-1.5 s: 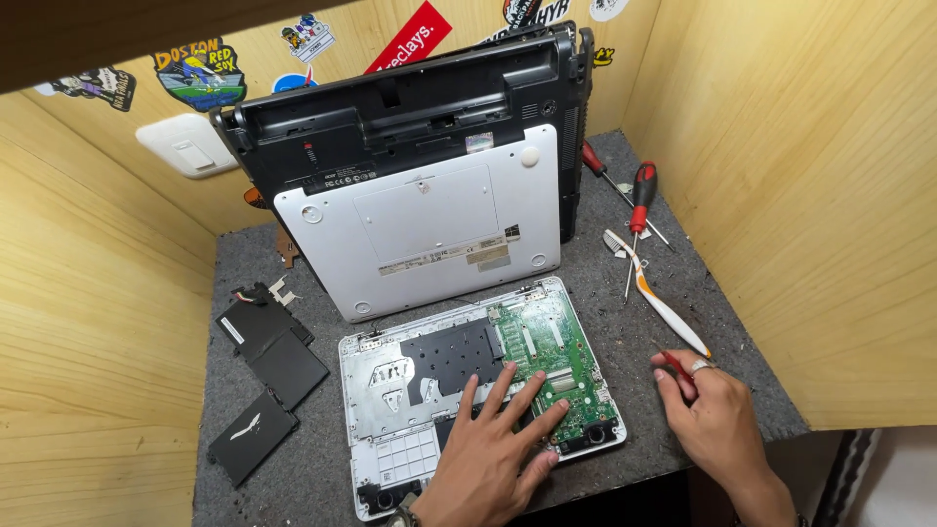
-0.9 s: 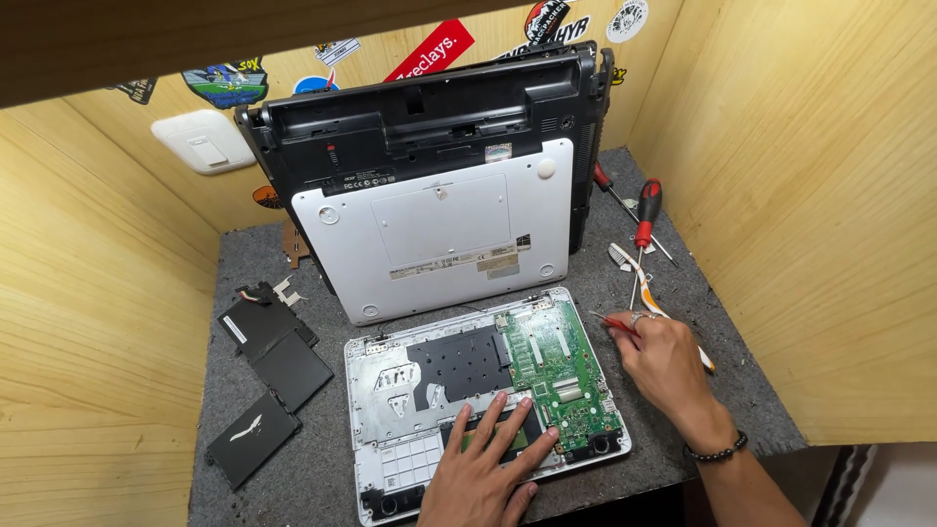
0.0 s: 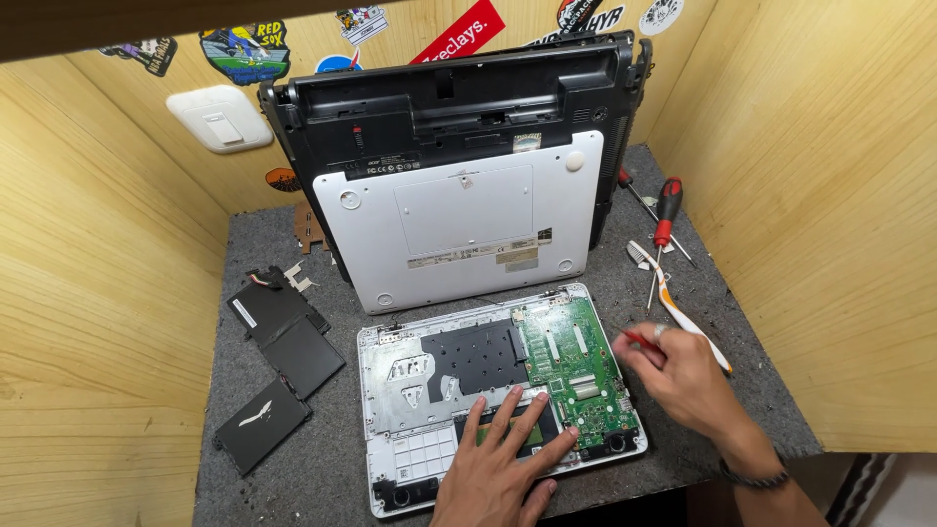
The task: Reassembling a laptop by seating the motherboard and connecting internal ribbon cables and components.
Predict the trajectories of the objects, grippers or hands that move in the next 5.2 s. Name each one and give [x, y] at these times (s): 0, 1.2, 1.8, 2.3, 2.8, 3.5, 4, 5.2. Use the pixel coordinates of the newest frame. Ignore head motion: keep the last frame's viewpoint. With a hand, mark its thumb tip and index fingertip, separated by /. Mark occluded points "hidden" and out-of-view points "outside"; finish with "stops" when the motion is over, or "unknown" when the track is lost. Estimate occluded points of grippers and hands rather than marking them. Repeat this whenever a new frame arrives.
small red precision screwdriver: [638, 340] [630, 409] [628, 402] [654, 380] [671, 406] [670, 407] [674, 412] [666, 423]
right hand: [616, 350]/[616, 357] [623, 423]/[630, 420] [621, 424]/[640, 425] [634, 414]/[628, 387] [670, 414]/[662, 407] [665, 413]/[656, 410] [670, 414]/[661, 412] [665, 425]/[652, 428]

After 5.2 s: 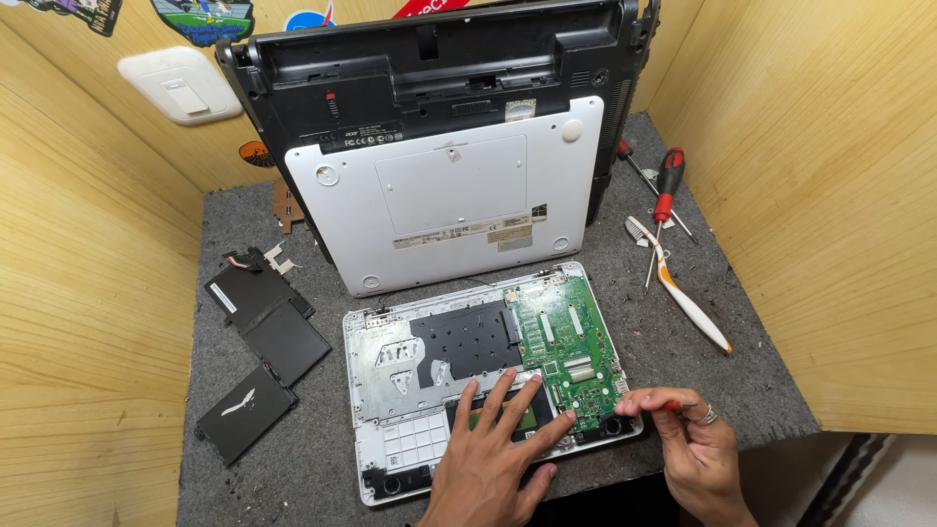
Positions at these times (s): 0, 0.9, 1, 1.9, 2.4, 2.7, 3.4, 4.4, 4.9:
left hand: [558, 469]/[573, 414] [557, 469]/[573, 415] [558, 469]/[573, 415] [651, 403]/[687, 386] [649, 406]/[688, 391] [652, 403]/[675, 403] [661, 410]/[684, 397] [656, 401]/[672, 399] [638, 406]/[675, 412]
right hand: [659, 408]/[646, 410] [648, 409]/[640, 405] [635, 413]/[638, 407] [649, 406]/[640, 396] [650, 406]/[647, 390] [647, 412]/[647, 374] [645, 408]/[653, 379] [649, 405]/[656, 384] [645, 410]/[633, 414]

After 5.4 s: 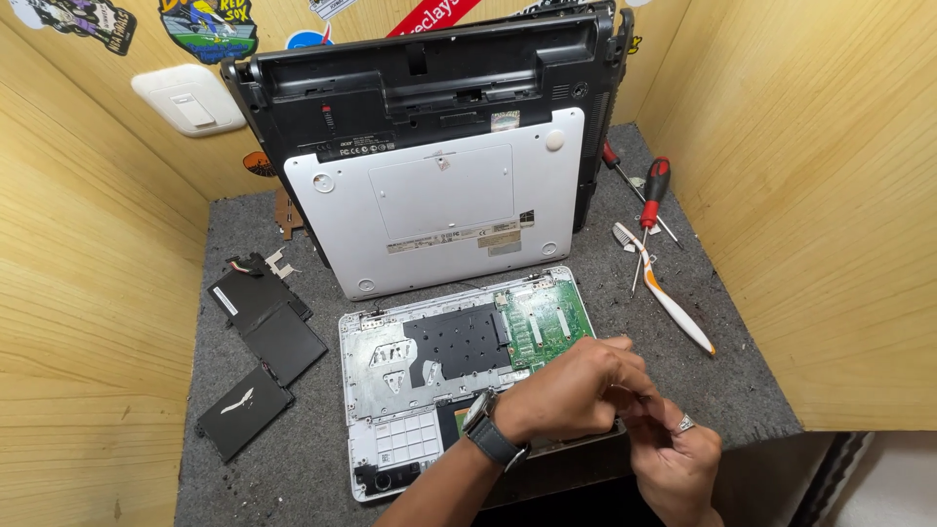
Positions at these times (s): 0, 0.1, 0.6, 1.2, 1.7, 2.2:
small red precision screwdriver: [638, 408] [641, 402] [639, 398] [639, 400] [650, 409] [658, 406]
left hand: [615, 402]/[654, 413] [617, 399]/[655, 407] [636, 395]/[653, 394] [626, 396]/[653, 400] [640, 406]/[666, 402] [485, 455]/[472, 431]
right hand: [628, 411]/[633, 402] [631, 410]/[629, 402] [629, 406]/[627, 410] [626, 405]/[630, 422] [629, 408]/[632, 409] [628, 416]/[630, 393]

